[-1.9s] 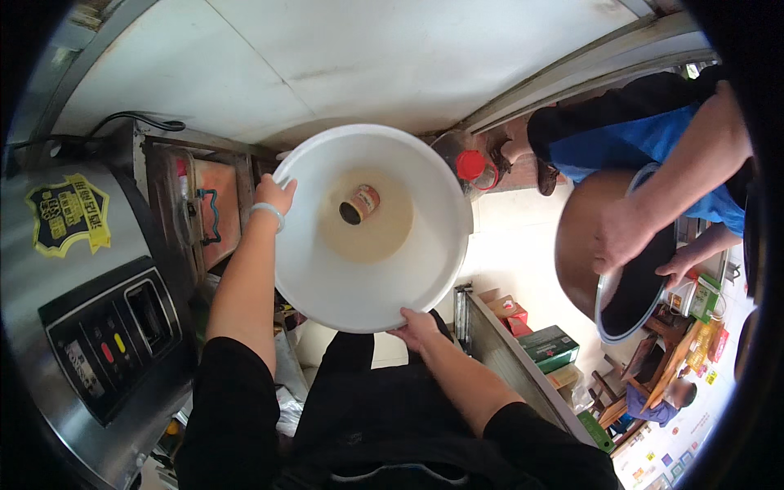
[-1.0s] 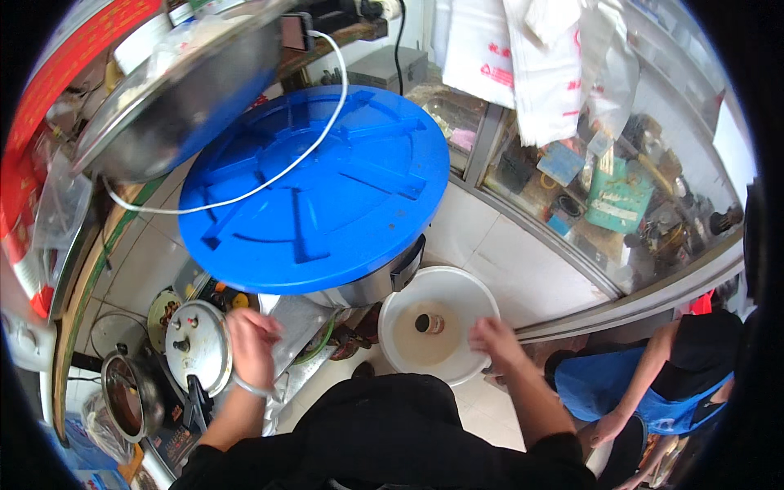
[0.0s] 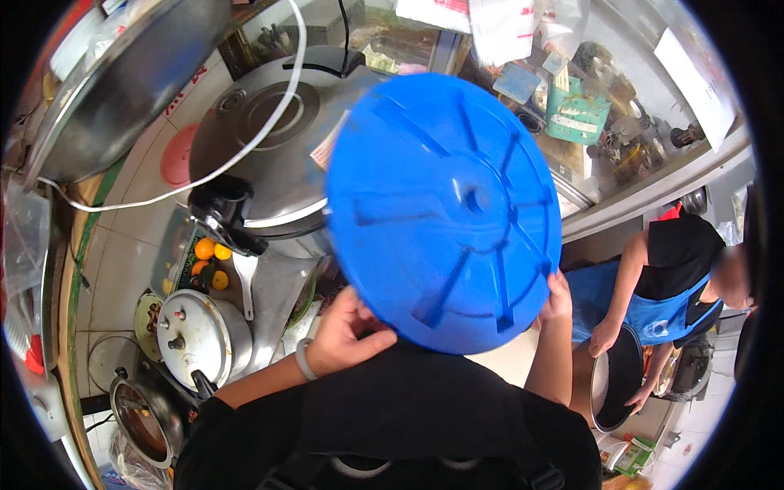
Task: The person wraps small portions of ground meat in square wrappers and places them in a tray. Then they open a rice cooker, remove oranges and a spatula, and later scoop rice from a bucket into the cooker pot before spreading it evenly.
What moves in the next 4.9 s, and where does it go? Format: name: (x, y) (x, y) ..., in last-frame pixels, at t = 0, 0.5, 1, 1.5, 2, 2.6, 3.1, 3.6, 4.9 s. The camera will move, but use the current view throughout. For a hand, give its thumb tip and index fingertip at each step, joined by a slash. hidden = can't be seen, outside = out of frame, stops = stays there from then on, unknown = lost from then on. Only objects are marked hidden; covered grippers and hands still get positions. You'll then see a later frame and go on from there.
round blue plastic lid: (446, 212) (435, 285) (409, 265) (416, 253) (416, 253) (405, 268) (402, 273) (359, 277) (359, 277)
large steel rice cooker: (279, 159) (279, 159) (279, 159) (279, 159) (279, 159) (279, 159) (279, 159) (279, 159) (424, 212)
left hand: (387, 337)/(383, 291) (384, 317)/(374, 308) (342, 348)/(329, 330) (204, 275)/(229, 259) (236, 276)/(261, 274) (191, 253)/(208, 249) (187, 248)/(219, 248) (200, 251)/(237, 246) (312, 312)/(356, 305)
right hand: (551, 275)/(538, 254) (489, 325)/(487, 318) (445, 300)/(465, 303) (427, 143)/(415, 151) (427, 169)/(420, 180) (413, 312)/(424, 323) (411, 324)/(421, 340) (456, 161)/(453, 159) (515, 79)/(505, 77)

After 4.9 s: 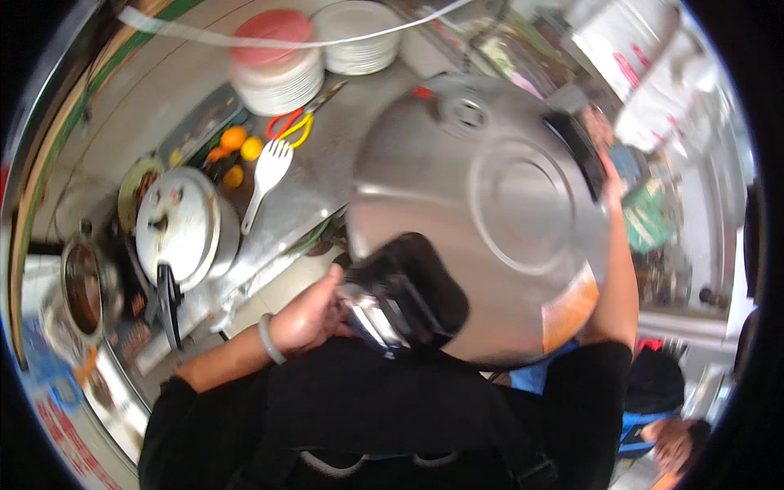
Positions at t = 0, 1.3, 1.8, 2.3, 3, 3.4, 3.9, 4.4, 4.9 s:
large steel rice cooker: (478, 220) (448, 272) (445, 264) (451, 266) (445, 265) (436, 253) (458, 268) (452, 265) (448, 258)
left hand: (334, 264)/(377, 278) (377, 303)/(388, 307) (314, 287)/(324, 296) (306, 258)/(326, 274) (279, 262)/(306, 275) (274, 271)/(298, 283) (292, 249)/(318, 260) (298, 271)/(317, 281) (297, 273)/(315, 279)
right hand: (608, 153)/(598, 144) (520, 210)/(506, 217) (392, 335)/(410, 308) (412, 327)/(426, 306) (624, 182)/(630, 179) (637, 168)/(641, 169) (633, 166)/(636, 171) (619, 176)/(631, 174) (621, 174)/(637, 165)

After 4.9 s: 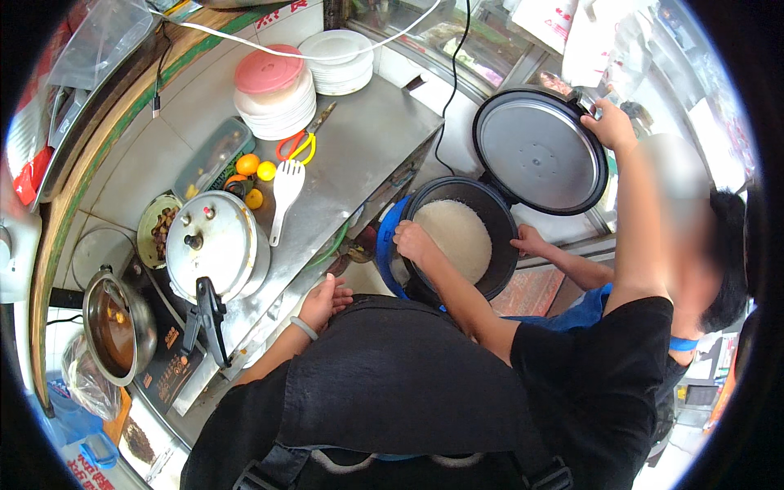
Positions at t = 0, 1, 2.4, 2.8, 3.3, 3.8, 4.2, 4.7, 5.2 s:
white slotted rice paddle: (285, 195) (285, 195) (387, 187) (494, 272) (491, 241) (475, 207) (464, 206) (459, 210) (464, 237)
left hand: (328, 272)/(345, 279) (386, 266)/(390, 253) (384, 222)/(378, 218) (453, 293)/(455, 294) (348, 292)/(347, 288) (274, 348)/(268, 356) (282, 352)/(277, 359) (284, 343)/(279, 351) (286, 336)/(279, 341)
right hand: (584, 117)/(595, 106) (469, 322)/(479, 330) (469, 289)/(467, 293) (462, 285)/(453, 282) (492, 260)/(495, 254) (476, 224)/(474, 228) (467, 219)/(465, 218) (466, 223)/(465, 223) (470, 257)/(472, 257)

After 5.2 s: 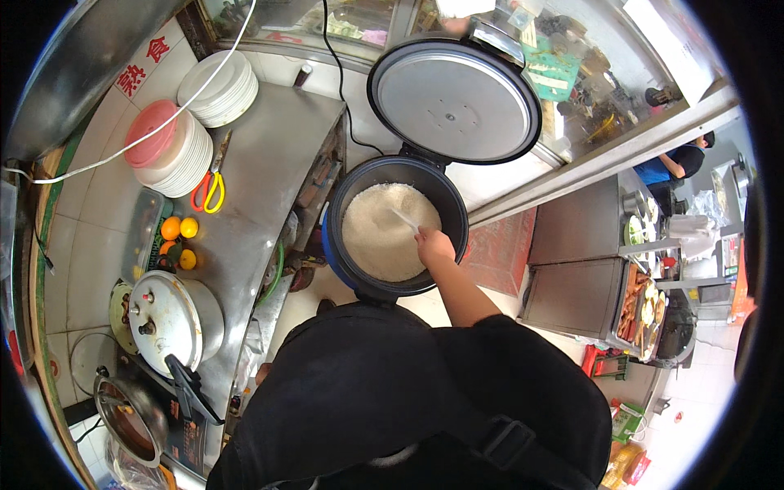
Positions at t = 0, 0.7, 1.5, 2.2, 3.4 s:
white slotted rice paddle: (403, 218) (443, 243) (423, 257) (433, 269) (437, 307)
left hand: (277, 363)/(274, 370) (280, 316)/(273, 315) (368, 255)/(403, 238) (361, 252)/(363, 243) (413, 84)/(424, 47)
right hand: (419, 234)/(423, 232) (447, 276)/(439, 284) (435, 287)/(431, 295) (443, 297)/(436, 306) (447, 341)/(443, 347)

